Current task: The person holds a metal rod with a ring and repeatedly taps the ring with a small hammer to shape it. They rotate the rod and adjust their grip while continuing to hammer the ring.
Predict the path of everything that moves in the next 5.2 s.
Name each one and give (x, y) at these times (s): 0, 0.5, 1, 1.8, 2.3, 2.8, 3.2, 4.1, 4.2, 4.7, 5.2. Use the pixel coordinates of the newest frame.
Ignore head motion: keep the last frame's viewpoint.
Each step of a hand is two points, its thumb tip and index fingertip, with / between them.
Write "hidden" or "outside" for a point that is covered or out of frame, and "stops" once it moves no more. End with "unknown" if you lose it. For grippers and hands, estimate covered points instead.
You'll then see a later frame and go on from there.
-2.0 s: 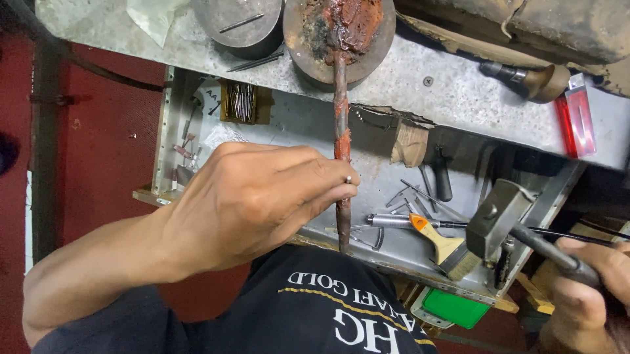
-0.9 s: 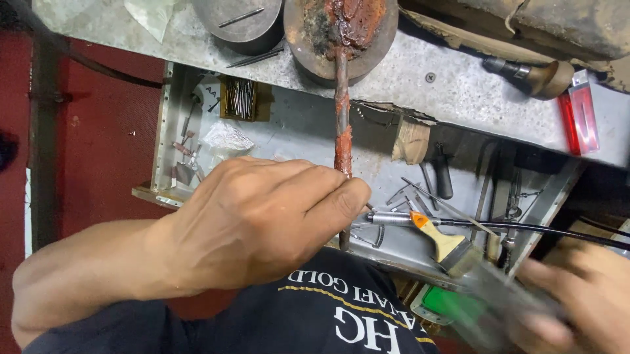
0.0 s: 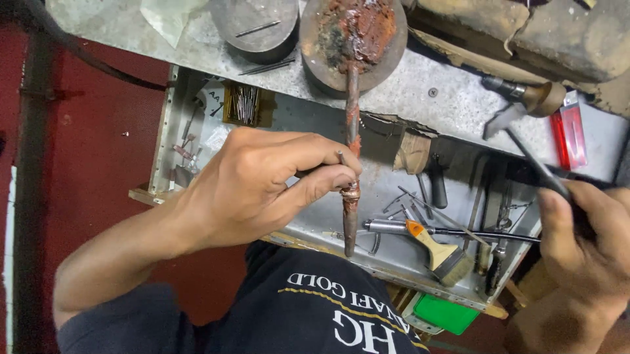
small steel hammer with dark handle: (537, 165) (521, 121) (518, 129) (518, 129) (518, 129) (518, 129) (518, 129) (518, 129) (518, 129) (518, 129) (520, 116)
thin steel punch: (343, 162) (293, 162) (191, 110) hidden hidden hidden hidden hidden hidden hidden hidden
thin dark steel punch: (258, 29) (258, 29) (258, 29) (248, 37) outside outside (213, 3) outside outside outside (330, 190)
left hand: (348, 179)/(353, 166) (300, 170)/(317, 168) (198, 106)/(202, 99) (247, 53)/(240, 37) outside outside outside outside outside outside (357, 191)/(352, 177)
right hand: (550, 191)/(561, 186) (539, 137)/(553, 137) (579, 203)/(587, 199) (567, 192)/(573, 190) (585, 141)/(587, 138) (596, 128)/(594, 128) (601, 126)/(597, 126) (600, 123)/(597, 124) (601, 123)/(597, 126) (601, 123)/(592, 126) (538, 133)/(554, 127)

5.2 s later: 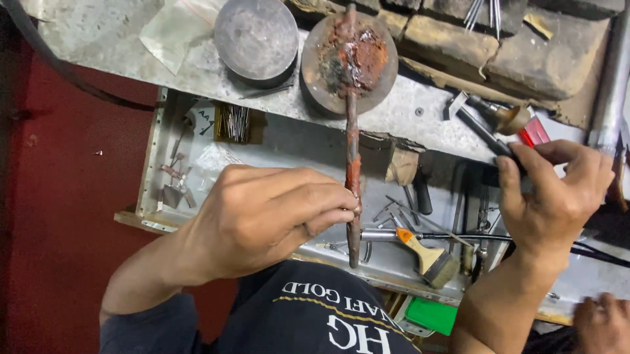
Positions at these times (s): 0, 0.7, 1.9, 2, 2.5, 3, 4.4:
small steel hammer with dark handle: (486, 136) (525, 179) (511, 232) (483, 243) (432, 241) (430, 235) (442, 244)
thin dark steel punch: (330, 218) (335, 227) (349, 232) (349, 231) (353, 232) (352, 231) (347, 231)
left hand: (355, 219)/(350, 206) (359, 221)/(354, 212) (363, 210)/(351, 215) (366, 211)/(350, 215) (363, 201)/(341, 218) (356, 197)/(337, 218) (359, 203)/(339, 223)
right hand: (503, 152)/(516, 145) (543, 208)/(555, 201) (533, 262)/(540, 242) (510, 269)/(522, 243) (463, 273)/(478, 248) (460, 266)/(475, 241) (474, 275)/(487, 245)

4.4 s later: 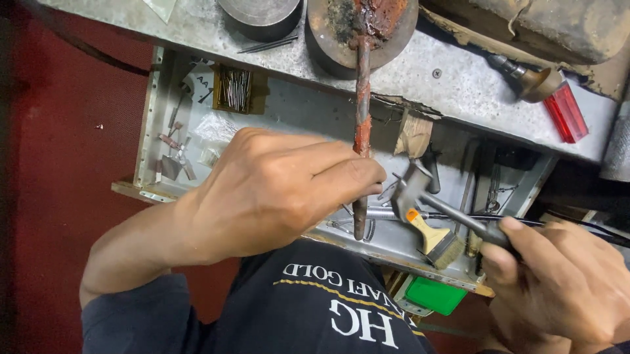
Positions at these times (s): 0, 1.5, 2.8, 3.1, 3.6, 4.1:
small steel hammer with dark handle: (461, 218) (545, 209) (455, 224) (442, 215) (526, 208) (512, 199)
thin dark steel punch: (362, 196) (321, 180) (352, 191) (349, 193) (283, 74) hidden
left hand: (376, 165)/(353, 186) (357, 187)/(365, 164) (374, 183)/(371, 173) (359, 162)/(358, 171) (300, 71)/(281, 69) (282, 85)/(270, 62)
right hand: (495, 251)/(510, 221) (570, 252)/(584, 233) (485, 259)/(508, 236) (476, 255)/(499, 228) (552, 254)/(576, 238) (535, 233)/(557, 222)

